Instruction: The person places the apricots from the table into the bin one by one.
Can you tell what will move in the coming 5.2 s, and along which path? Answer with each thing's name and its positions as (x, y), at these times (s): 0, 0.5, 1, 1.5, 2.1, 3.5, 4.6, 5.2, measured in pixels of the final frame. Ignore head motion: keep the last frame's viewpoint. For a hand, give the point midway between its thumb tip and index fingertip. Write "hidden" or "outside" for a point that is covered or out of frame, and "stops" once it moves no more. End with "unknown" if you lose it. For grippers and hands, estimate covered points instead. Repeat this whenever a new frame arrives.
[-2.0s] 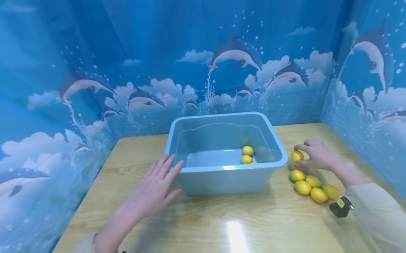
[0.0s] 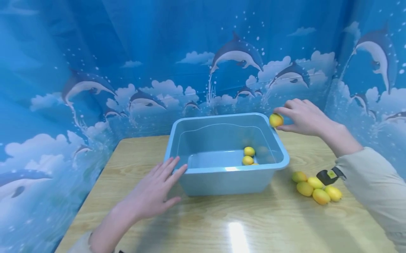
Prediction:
yellow apricot: (276, 120) (264, 118) (257, 161) hidden hidden hidden hidden hidden
yellow apricot: (299, 177) (299, 177) (299, 177) (299, 177) (299, 177) (299, 173) (297, 155) (295, 133)
right hand: (276, 122) (264, 120) (264, 121) (287, 134) (299, 159) (297, 173) (296, 157) (294, 135)

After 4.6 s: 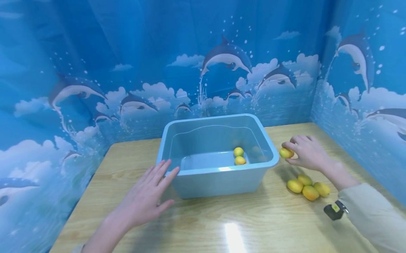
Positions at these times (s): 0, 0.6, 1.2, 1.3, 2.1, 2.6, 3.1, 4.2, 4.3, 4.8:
yellow apricot: (286, 153) (283, 132) (270, 121) (268, 120) (253, 117) (236, 143) (236, 143) hidden hidden hidden
right hand: (285, 154) (282, 133) (269, 123) (268, 122) (253, 120) (248, 120) (265, 126) (302, 169) (303, 172) (303, 177)

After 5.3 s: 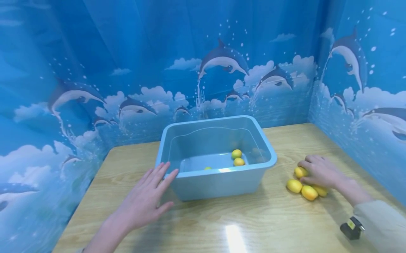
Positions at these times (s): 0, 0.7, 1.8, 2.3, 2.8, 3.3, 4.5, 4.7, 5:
yellow apricot: (301, 172) (296, 148) (266, 120) (253, 117) (247, 121) (244, 160) stops
right hand: (299, 173) (296, 151) (266, 123) (253, 120) (246, 123) (256, 126) (293, 166) (292, 172) (293, 179)

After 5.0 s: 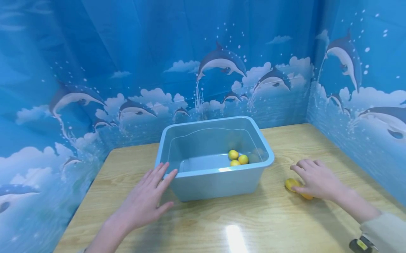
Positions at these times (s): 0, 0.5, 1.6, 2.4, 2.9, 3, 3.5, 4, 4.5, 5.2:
yellow apricot: (292, 185) (292, 185) (289, 170) (287, 141) (275, 125) (272, 124) (257, 117) (249, 115) (241, 124) (216, 163)
right hand: (291, 178) (291, 184) (288, 172) (288, 143) (277, 128) (274, 127) (259, 120) (250, 119) (246, 119) (259, 126)

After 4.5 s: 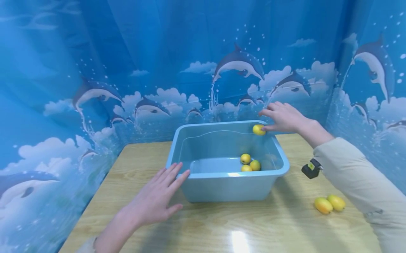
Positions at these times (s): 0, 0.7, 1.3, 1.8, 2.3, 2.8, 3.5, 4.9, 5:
yellow apricot: (259, 130) (232, 170) stops
yellow apricot: (336, 202) (336, 202) (336, 202) (336, 202) (336, 202) (336, 202) (337, 203) (329, 167) (325, 165)
right hand: (261, 123) (274, 132) (294, 147) (308, 164) (320, 177) (329, 191) (333, 205) (329, 171) (325, 168)

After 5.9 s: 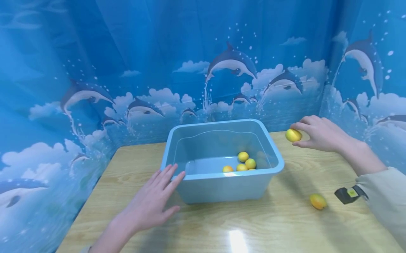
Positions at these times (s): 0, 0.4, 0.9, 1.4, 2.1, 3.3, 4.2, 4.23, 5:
yellow apricot: (294, 135) (283, 126) (270, 121) (261, 124) (254, 122) hidden hidden hidden hidden
right hand: (293, 138) (283, 129) (270, 125) (261, 127) (254, 125) (295, 149) (319, 183) (318, 184) (315, 201)

